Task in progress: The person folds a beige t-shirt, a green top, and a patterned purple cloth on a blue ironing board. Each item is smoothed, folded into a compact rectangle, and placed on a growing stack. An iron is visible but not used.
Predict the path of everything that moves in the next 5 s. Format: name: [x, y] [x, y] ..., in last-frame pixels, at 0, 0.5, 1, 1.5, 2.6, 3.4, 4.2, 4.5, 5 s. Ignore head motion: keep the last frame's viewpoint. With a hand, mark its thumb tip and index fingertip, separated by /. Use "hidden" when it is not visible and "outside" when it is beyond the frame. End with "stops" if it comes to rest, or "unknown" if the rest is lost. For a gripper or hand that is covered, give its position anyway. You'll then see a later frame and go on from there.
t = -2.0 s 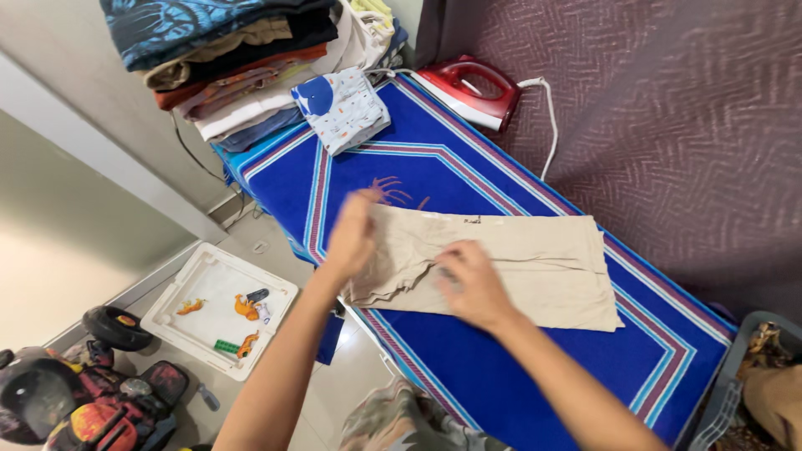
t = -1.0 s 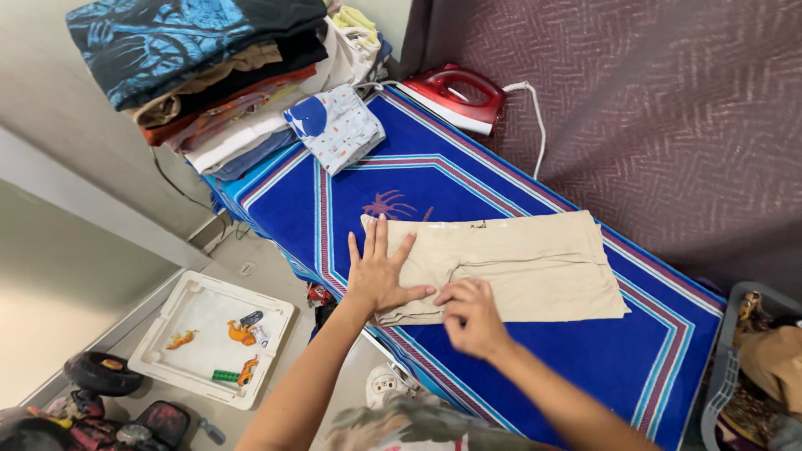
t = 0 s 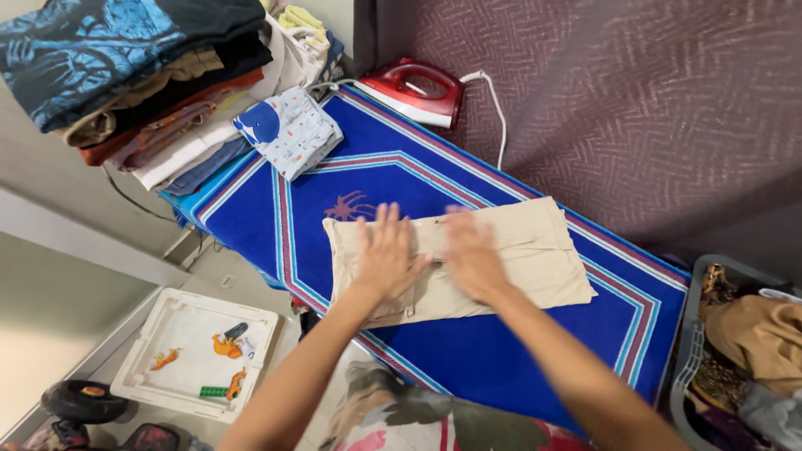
beige t-shirt: [457, 263] [448, 274] [445, 271] [439, 270] [409, 270] [414, 271] [416, 280] stops
left hand: [435, 259]/[408, 213] [373, 264]/[354, 229] [376, 275]/[350, 236] [376, 276]/[350, 237] [375, 278]/[349, 239] [432, 249]/[419, 251] [426, 260]/[416, 238] [425, 256]/[417, 238] [450, 266]/[454, 245]
right hand: [447, 251]/[452, 216] [526, 247]/[543, 218] [543, 229]/[576, 237] [530, 229]/[553, 217] [415, 247]/[424, 220] [428, 289]/[438, 283] [433, 284]/[440, 278] [442, 288]/[445, 284] [421, 312]/[422, 285]

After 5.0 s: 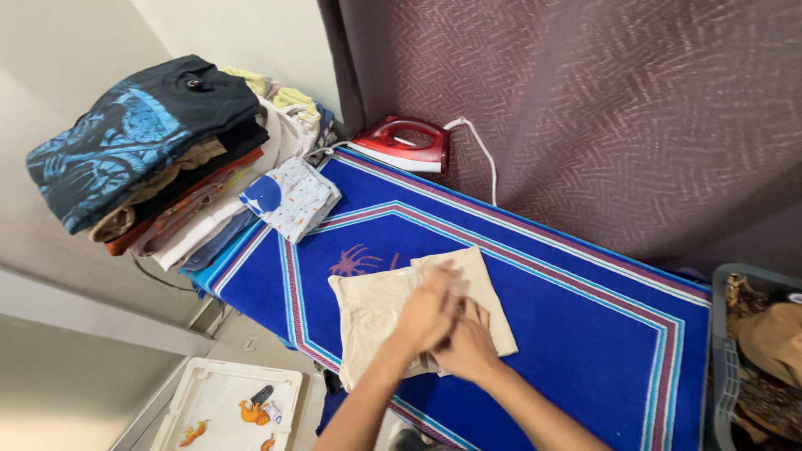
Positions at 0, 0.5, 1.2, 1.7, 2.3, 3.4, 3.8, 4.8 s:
beige t-shirt: [420, 316] [418, 315] [370, 310] [372, 325] [377, 313] [399, 253] [382, 206] [369, 169]
left hand: [451, 296]/[452, 274] [450, 332]/[424, 284] [347, 296]/[342, 279] [351, 320]/[341, 290] [355, 316]/[347, 288] [357, 251]/[356, 241] [309, 219]/[304, 212] [264, 189]/[273, 182]
right hand: [429, 345]/[427, 317] [493, 326]/[504, 308] [356, 355]/[359, 314] [370, 307]/[373, 273] [380, 319]/[392, 299] [426, 261]/[436, 252] [406, 205]/[409, 192] [377, 198]/[392, 176]

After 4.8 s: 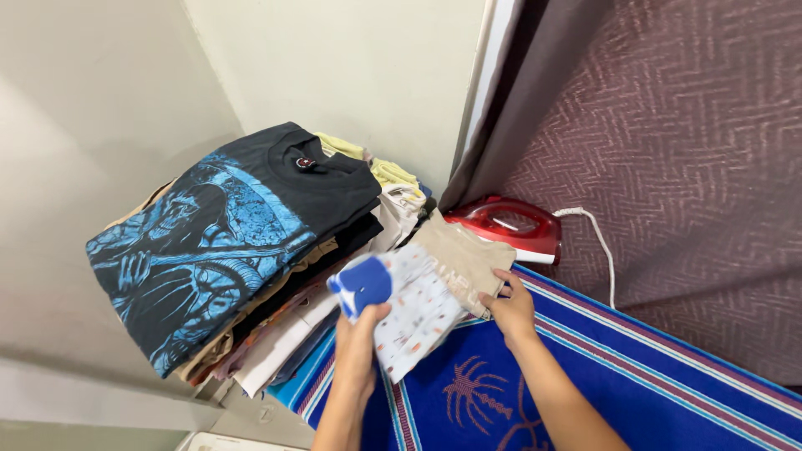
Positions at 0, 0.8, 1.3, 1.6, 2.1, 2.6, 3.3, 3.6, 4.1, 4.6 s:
beige t-shirt: [466, 261] [487, 275] [487, 282] [477, 266] stops
folded light blue whale-print garment: [399, 307] [442, 255] [439, 264] [423, 245] stops
left hand: [383, 308]/[382, 290] [424, 250]/[401, 252] [423, 262]/[390, 269] [407, 275]/[369, 284] [692, 391]/[683, 367] outside outside outside outside outside
right hand: [480, 298]/[494, 272] [494, 295]/[504, 280] [484, 307]/[496, 284] [566, 330]/[559, 318] outside outside outside outside outside outside

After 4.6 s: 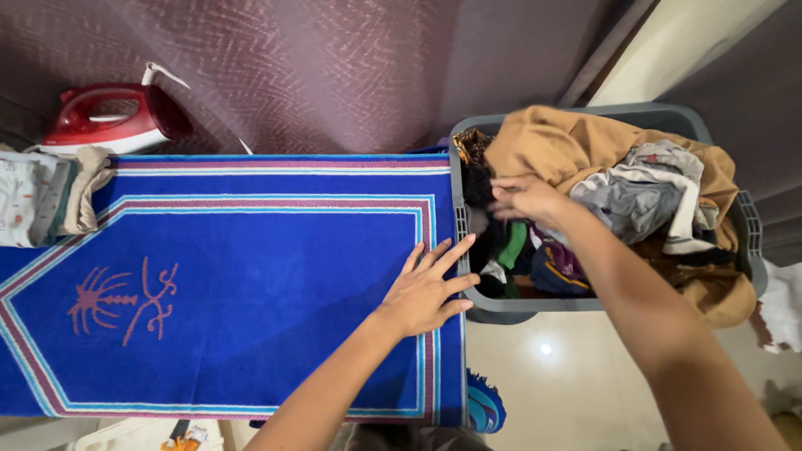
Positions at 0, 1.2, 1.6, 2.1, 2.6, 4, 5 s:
green strappy top: [513, 244] [611, 164] [676, 70] [403, 157] [33, 191] [21, 305] outside
left hand: [469, 307]/[477, 283] [454, 306]/[479, 280] [453, 309]/[472, 271] [470, 208]/[422, 128] outside outside outside
right hand: [494, 198]/[489, 195] outside outside outside outside [32, 208]/[40, 205] [134, 249]/[131, 223]

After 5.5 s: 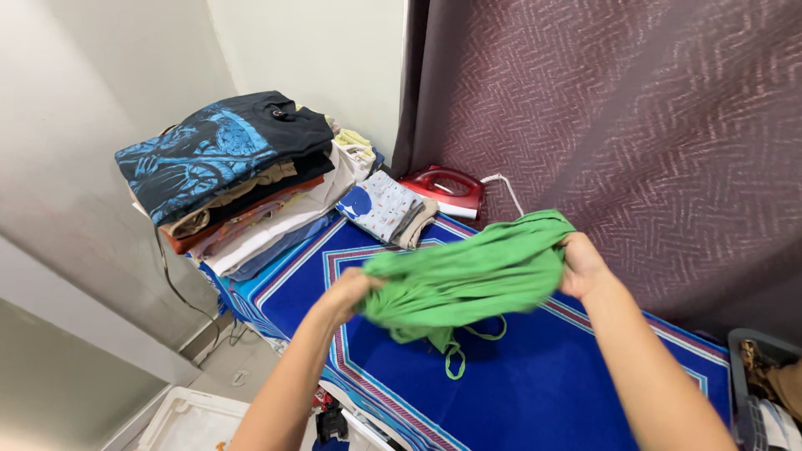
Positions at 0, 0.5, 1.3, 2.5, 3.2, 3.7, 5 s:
green strappy top: [464, 278] [438, 294] [465, 277] [402, 297] [447, 253] [449, 315] [519, 208]
left hand: [388, 280]/[396, 278] [425, 245]/[440, 245] [455, 231]/[478, 234] [334, 248]/[346, 248] [253, 212]/[247, 197] [348, 289]/[324, 278] [332, 160]/[331, 128]
right hand: [550, 231]/[527, 230] [477, 269]/[465, 264] [409, 295]/[396, 287] [450, 322]/[444, 295] [651, 200]/[652, 182] [559, 300]/[561, 304] [781, 132]/[801, 100]

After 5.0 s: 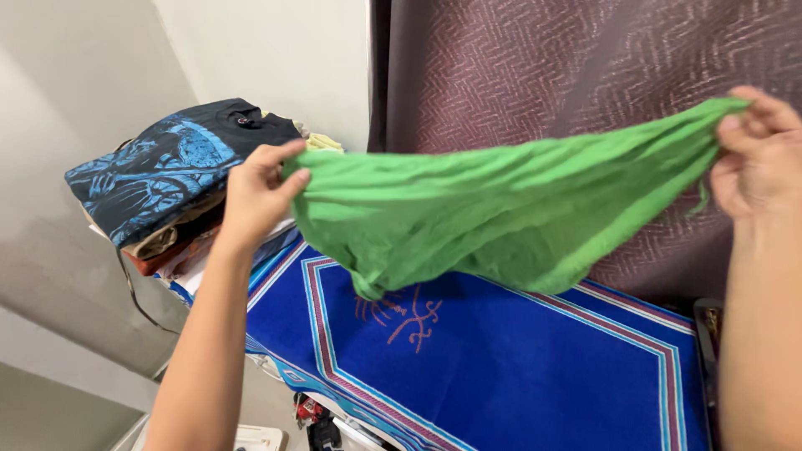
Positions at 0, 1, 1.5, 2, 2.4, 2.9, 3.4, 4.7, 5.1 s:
green strappy top: [489, 207] [431, 328] [432, 298] [493, 231] [531, 245] [563, 258] [509, 335] [507, 353] [514, 341]
left hand: [303, 169]/[299, 138] [499, 217]/[500, 151] [446, 134]/[428, 141] [354, 122]/[351, 136] [384, 157]/[383, 160] [369, 240]/[385, 220] [342, 364]/[362, 354] [421, 261]/[421, 238] [425, 233]/[413, 227]
right hand: [717, 124]/[732, 95] [507, 169]/[499, 162] [500, 299]/[492, 279] [665, 239]/[666, 233] [743, 209]/[748, 199] [786, 332]/[781, 337] outside [623, 324]/[629, 324] [633, 300]/[632, 299]

